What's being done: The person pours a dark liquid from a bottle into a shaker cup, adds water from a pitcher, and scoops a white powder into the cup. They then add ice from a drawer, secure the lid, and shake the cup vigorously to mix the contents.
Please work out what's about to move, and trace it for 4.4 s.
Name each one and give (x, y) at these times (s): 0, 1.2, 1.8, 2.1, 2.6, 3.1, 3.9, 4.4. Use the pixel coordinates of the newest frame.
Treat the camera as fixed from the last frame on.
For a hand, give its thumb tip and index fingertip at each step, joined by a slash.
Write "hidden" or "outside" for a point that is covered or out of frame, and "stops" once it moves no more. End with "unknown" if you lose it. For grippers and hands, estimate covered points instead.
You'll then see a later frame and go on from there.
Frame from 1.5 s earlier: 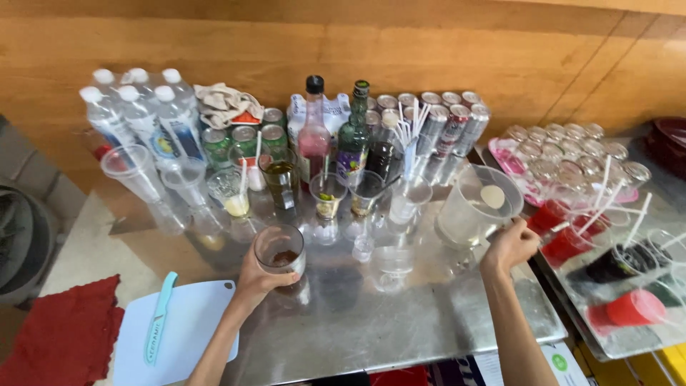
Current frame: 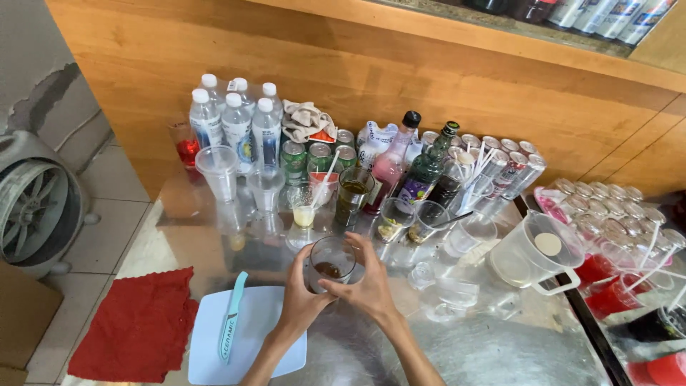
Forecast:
clear shaker cup: (332, 265) (326, 269) (327, 269) (327, 267) (327, 266) (315, 242) (305, 211) (309, 228)
white plastic spoon: (315, 199) (311, 196) (317, 194) (323, 186) (326, 194) (329, 198) (330, 202) (313, 212)
left hand: (344, 287)/(315, 245) (333, 302)/(305, 257) (332, 301)/(304, 256) (333, 301)/(302, 255) (348, 290)/(311, 245) (335, 267)/(297, 227) (325, 233)/(295, 195) (326, 254)/(300, 208)
right hand: (319, 282)/(346, 233) (312, 180)/(328, 192) (331, 176)/(330, 191) (340, 166)/(337, 180) (353, 183)/(346, 193) (355, 189)/(350, 193) (352, 188)/(348, 191) (332, 202)/(328, 200)

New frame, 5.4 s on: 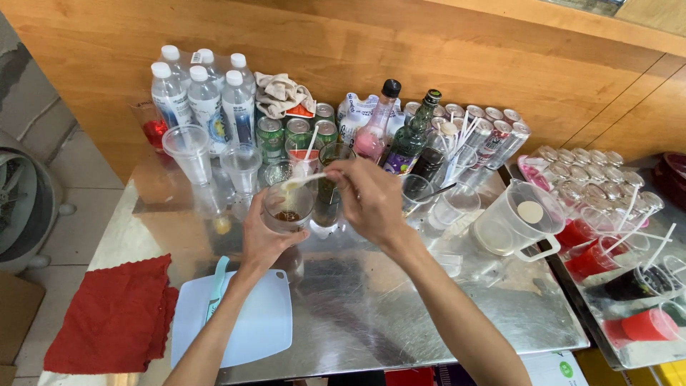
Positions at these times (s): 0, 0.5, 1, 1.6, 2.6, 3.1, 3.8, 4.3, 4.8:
clear shaker cup: (288, 208) (292, 210) (292, 212) (277, 207) (274, 204) (273, 205) (263, 209) (274, 208) (351, 251)
white plastic spoon: (303, 180) (305, 194) (300, 207) (298, 191) (302, 186) (308, 178) (300, 176) stops
left hand: (308, 236)/(275, 188) (311, 238)/(277, 192) (312, 239)/(280, 193) (299, 230)/(263, 188) (297, 223)/(259, 184) (298, 223)/(261, 185) (289, 234)/(251, 193) (301, 237)/(265, 190) (370, 282)/(345, 229)
right hand: (331, 172)/(327, 171) (327, 187)/(325, 190) (321, 201)/(317, 201) (329, 176)/(324, 177) (345, 171)/(335, 178) (352, 163)/(343, 171) (307, 164)/(305, 172) (316, 174)/(312, 178) (385, 246)/(374, 245)

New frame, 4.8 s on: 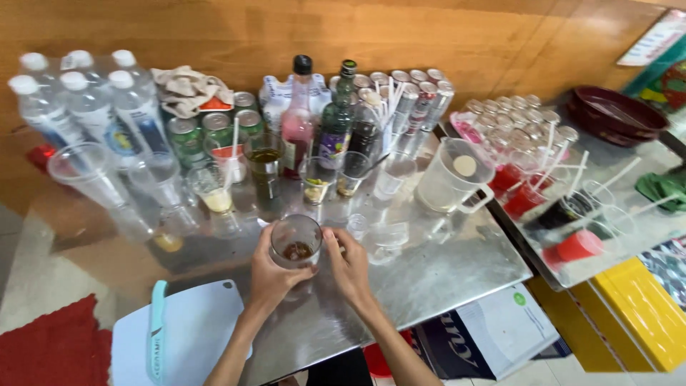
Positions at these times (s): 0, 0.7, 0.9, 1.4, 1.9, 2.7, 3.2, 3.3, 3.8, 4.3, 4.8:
clear shaker cup: (296, 242) (314, 253) (316, 251) (315, 253) (323, 229) (523, 111) outside outside outside outside outside
left hand: (320, 269)/(286, 222) (337, 283)/(307, 235) (341, 281)/(309, 232) (336, 275)/(309, 233) (351, 254)/(321, 210) (556, 147)/(514, 90) outside outside outside outside outside
right hand: (328, 231)/(319, 231) (338, 278)/(341, 263) (340, 290)/(345, 273) (347, 249)/(346, 239) (374, 213)/(364, 218) (632, 220)/(612, 223) outside outside outside outside outside

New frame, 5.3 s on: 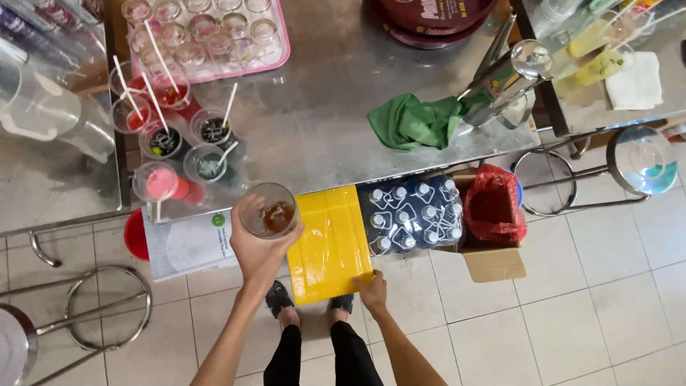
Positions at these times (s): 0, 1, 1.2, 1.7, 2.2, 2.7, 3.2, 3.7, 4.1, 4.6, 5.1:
clear shaker cup: (269, 211) (248, 242) (250, 248) (267, 244) (272, 232) (270, 242) (265, 248) (264, 244) (269, 238) (316, 246) (311, 256)
yellow ice box lid: (328, 243) (390, 158) (365, 122) (342, 134) stops
clear plastic ice scoop cup: hidden hidden hidden hidden hidden (320, 225) (315, 234) (325, 232) (336, 221) (349, 219) (335, 233)
left hand: (305, 224)/(253, 195) (288, 251)/(231, 226) (293, 255)/(231, 233) (305, 249)/(250, 227) (300, 237)/(256, 218) (296, 248)/(256, 229) (291, 252)/(250, 235) (292, 248)/(250, 231) (296, 246)/(249, 223) (335, 262)/(303, 223) (332, 275)/(297, 231)
right hand: (350, 276)/(372, 271) (418, 212)/(431, 206) (393, 161)/(400, 168) (332, 242)/(342, 243) (323, 226)/(345, 235) (307, 239)/(329, 221) (301, 244)/(320, 224) (316, 239)/(329, 222) (336, 238)/(350, 203) (332, 264)/(361, 189) (321, 277)/(349, 199)

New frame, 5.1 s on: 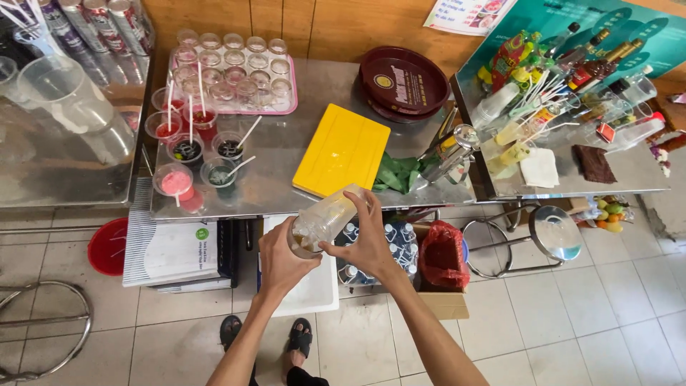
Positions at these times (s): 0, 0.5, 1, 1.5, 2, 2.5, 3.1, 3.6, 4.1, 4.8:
clear shaker cup: (307, 238) (303, 238) (281, 244) (275, 219) (271, 212) (269, 209) (265, 231) (271, 226) (275, 221) (219, 251)
yellow ice box lid: (342, 152) (342, 152) (342, 152) (342, 152) (343, 156) (334, 236) (307, 267) (302, 266) (298, 267) (293, 263)
left hand: (320, 256)/(299, 217) (316, 257)/(294, 219) (300, 260)/(266, 227) (293, 234)/(260, 205) (292, 226)/(257, 196) (292, 223)/(256, 193) (287, 246)/(254, 215) (296, 241)/(260, 209) (298, 238)/(263, 205) (249, 259)/(205, 231)
right hand: (317, 246)/(344, 192) (314, 238)/(344, 198) (315, 240)/(330, 259) (344, 217)/(340, 232) (355, 199)/(352, 208) (371, 279)/(365, 281) (337, 298)/(336, 304) (329, 295)/(334, 301) (328, 296)/(350, 295) (292, 252)/(286, 254)

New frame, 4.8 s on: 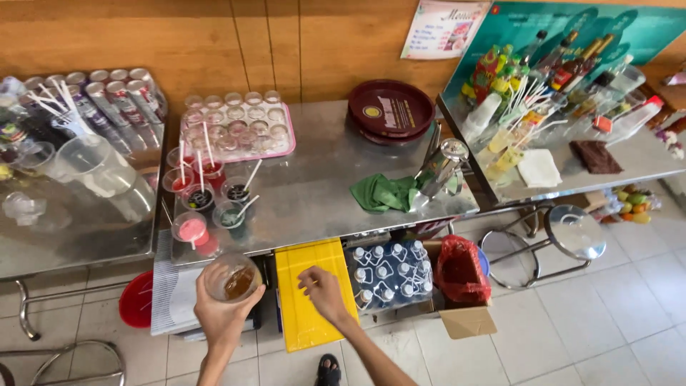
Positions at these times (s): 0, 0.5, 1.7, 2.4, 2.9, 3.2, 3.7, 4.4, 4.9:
clear shaker cup: (233, 280) outside outside outside outside outside outside outside outside
clear shaker lid: (19, 207) (19, 207) (19, 207) (19, 207) (19, 207) (19, 207) (19, 207) outside outside
left hand: (261, 284)/(219, 263) outside outside outside outside outside outside outside outside
right hand: (302, 276)/(297, 279) outside/(44, 383) outside outside outside outside outside/(32, 200) outside outside

